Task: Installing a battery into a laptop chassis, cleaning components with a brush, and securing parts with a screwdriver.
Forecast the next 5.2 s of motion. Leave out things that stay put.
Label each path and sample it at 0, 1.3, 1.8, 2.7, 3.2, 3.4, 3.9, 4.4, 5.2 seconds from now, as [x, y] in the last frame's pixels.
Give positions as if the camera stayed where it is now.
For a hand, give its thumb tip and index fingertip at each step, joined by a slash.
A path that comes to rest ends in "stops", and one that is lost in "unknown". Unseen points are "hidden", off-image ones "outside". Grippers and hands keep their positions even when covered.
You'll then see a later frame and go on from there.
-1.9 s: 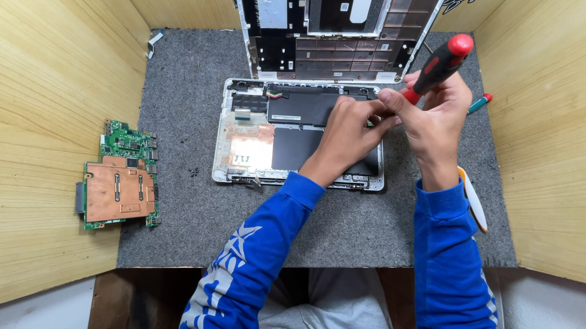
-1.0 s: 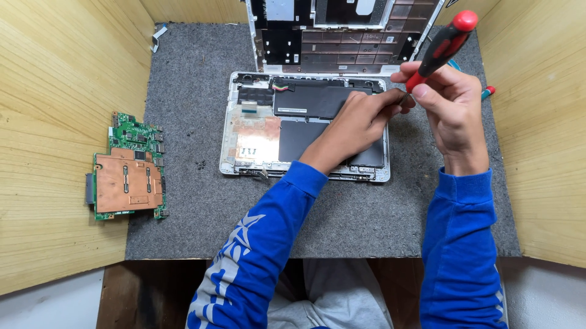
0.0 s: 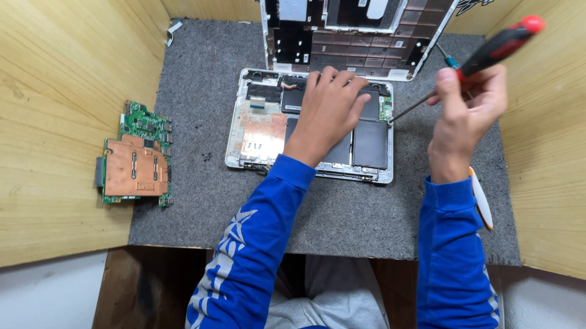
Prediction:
red and black screwdriver: [471, 69] [462, 74] [460, 76] [465, 81] [499, 94] [457, 89] [459, 86] [455, 85] [446, 42]
tiny black screw: hidden hidden hidden [350, 101] [350, 100] [350, 100] [350, 101] [348, 99] [360, 94]
left hand: [368, 97]/[364, 84] [203, 116]/[194, 131] [185, 116]/[185, 120] [344, 96]/[347, 102] [352, 104]/[349, 115] [346, 100]/[344, 108] [347, 100]/[345, 109] [345, 98]/[344, 106] [345, 118]/[351, 102]
right hand: [446, 67]/[463, 74] [450, 71]/[447, 76] [455, 72]/[448, 77] [473, 76]/[460, 74] [483, 88]/[490, 80] [448, 86]/[448, 82] [449, 84]/[449, 79] [442, 81]/[446, 79] [433, 41]/[436, 36]

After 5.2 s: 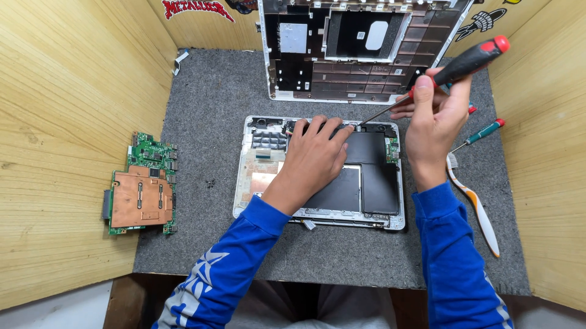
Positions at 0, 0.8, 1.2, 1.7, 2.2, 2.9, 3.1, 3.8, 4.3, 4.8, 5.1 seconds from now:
red and black screwdriver: [441, 79] [434, 90] [432, 98] [431, 100] [425, 105] [435, 97] [424, 98] [421, 99] [432, 96] [422, 100] [425, 97]
tiny black screw: [358, 126] [346, 122] [341, 123] [341, 127] [336, 128] [356, 125] [355, 126] [348, 127] [347, 127] [346, 130] [340, 132]
left hand: [344, 146]/[350, 130] [344, 132]/[344, 116] [340, 130]/[341, 125] [333, 129]/[339, 129] [332, 132]/[336, 132] [340, 139]/[346, 129] [337, 141]/[345, 129] [335, 141]/[344, 129] [339, 136]/[335, 109] [343, 136]/[346, 134] [340, 137]/[339, 137]
right hand: [427, 78]/[431, 72] [424, 90]/[421, 81] [428, 96]/[426, 87] [420, 97]/[422, 91] [412, 103]/[418, 97] [424, 94]/[430, 89] [412, 97]/[419, 90] [410, 95]/[416, 91] [430, 91]/[430, 90] [426, 91]/[416, 93] [422, 93]/[417, 91]

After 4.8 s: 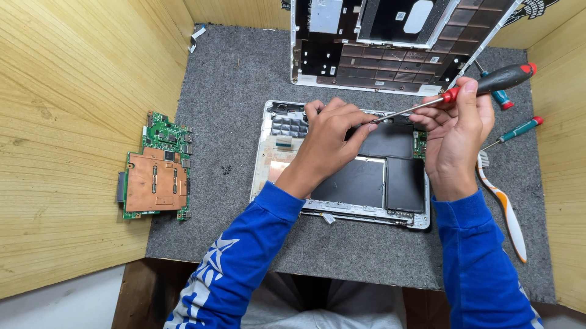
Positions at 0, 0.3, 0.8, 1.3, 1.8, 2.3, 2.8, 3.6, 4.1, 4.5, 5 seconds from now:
red and black screwdriver: [465, 91] [470, 88] [466, 92] [457, 104] [470, 96] [459, 95] [461, 89] [473, 86] [477, 90] [484, 90] [472, 94]
left hand: [374, 127]/[376, 125] [369, 128]/[367, 128] [364, 129]/[354, 134] [357, 126]/[351, 133] [375, 137]/[363, 109] [367, 132]/[368, 114] [365, 132]/[371, 115] [367, 127]/[373, 125] [367, 134]/[367, 132] [367, 131]/[369, 128] [367, 131]/[371, 128]
right hand: [473, 82]/[457, 83] [469, 83]/[461, 81] [456, 88]/[455, 81] [439, 102]/[447, 96] [451, 94]/[463, 86] [441, 91]/[459, 80] [443, 85]/[455, 78] [471, 82]/[463, 73] [473, 85]/[469, 74] [476, 89]/[473, 76] [466, 93]/[466, 78]

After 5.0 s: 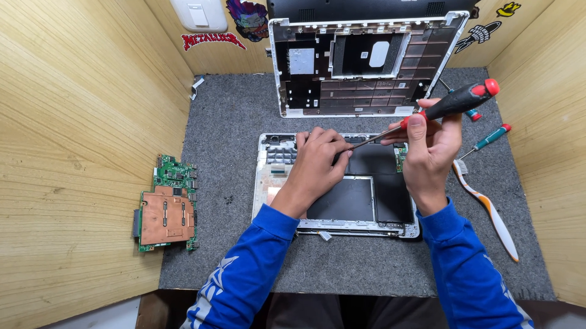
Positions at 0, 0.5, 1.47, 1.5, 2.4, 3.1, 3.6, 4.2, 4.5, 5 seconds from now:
red and black screwdriver: [427, 114] [425, 118] [442, 101] [441, 103] [421, 111] [428, 128] [431, 125] [432, 117] [429, 117] [425, 118]
tiny black screw: [351, 148] [349, 147] [371, 135] [371, 135] [363, 137] [354, 143] [355, 145] [368, 137] stops
right hand: [421, 114]/[421, 102] [411, 120]/[414, 108] [431, 101]/[438, 94] [430, 101]/[436, 93] [405, 111]/[417, 100] [415, 126]/[423, 118] [415, 125]/[424, 114] [419, 114]/[428, 107] [416, 114]/[429, 108] [411, 115]/[425, 108]

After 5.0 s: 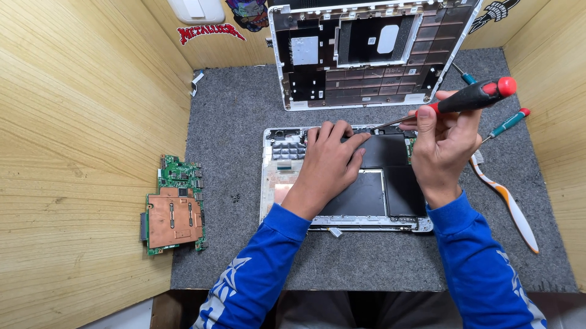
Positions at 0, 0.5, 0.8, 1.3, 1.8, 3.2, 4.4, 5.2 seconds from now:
red and black screwdriver: [441, 107] [437, 105] [420, 87] [411, 72] [404, 70] [410, 83] [560, 83] [460, 93]
left hand: [362, 150]/[367, 135] [362, 150]/[366, 135] [376, 134]/[373, 118] [383, 115]/[378, 123] [381, 115]/[377, 117] [384, 121]/[388, 121] [456, 195]/[447, 189] [312, 106]/[310, 106]
right hand: [425, 105]/[440, 96] [417, 103]/[433, 98] [389, 85]/[423, 63] [381, 84]/[388, 55] [381, 86]/[391, 60] [376, 103]/[381, 85] outside/[581, 88] [430, 100]/[443, 89]

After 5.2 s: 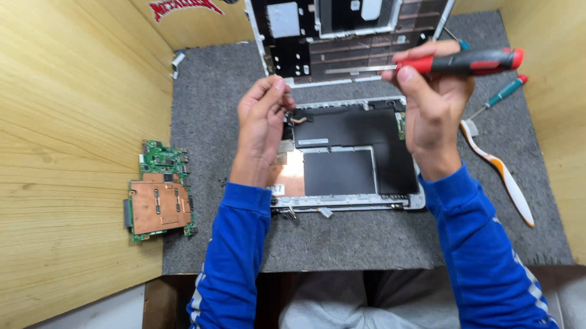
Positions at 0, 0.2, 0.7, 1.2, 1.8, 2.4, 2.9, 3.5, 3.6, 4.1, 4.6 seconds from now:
red and black screwdriver: [430, 65] [388, 92] [380, 108] [377, 113] [366, 117] [367, 112] [372, 108] [371, 112] [371, 112] [371, 114] [373, 108]
tiny black screw: hidden [290, 103] [290, 91] [285, 88] [279, 89] [276, 87] [282, 96] [280, 91] stops
left hand: [287, 88]/[286, 88] [286, 91]/[286, 87] [285, 93]/[290, 90] [282, 92]/[284, 87] [279, 92]/[280, 86] stops
right hand: [401, 74]/[414, 62] [360, 93]/[371, 85] [353, 106]/[373, 100] [350, 112]/[370, 105] [344, 118]/[362, 110] [347, 114]/[364, 105] [357, 108]/[371, 99] [353, 107]/[368, 100] [351, 108]/[367, 101] [352, 107]/[368, 101] [356, 103]/[370, 97]

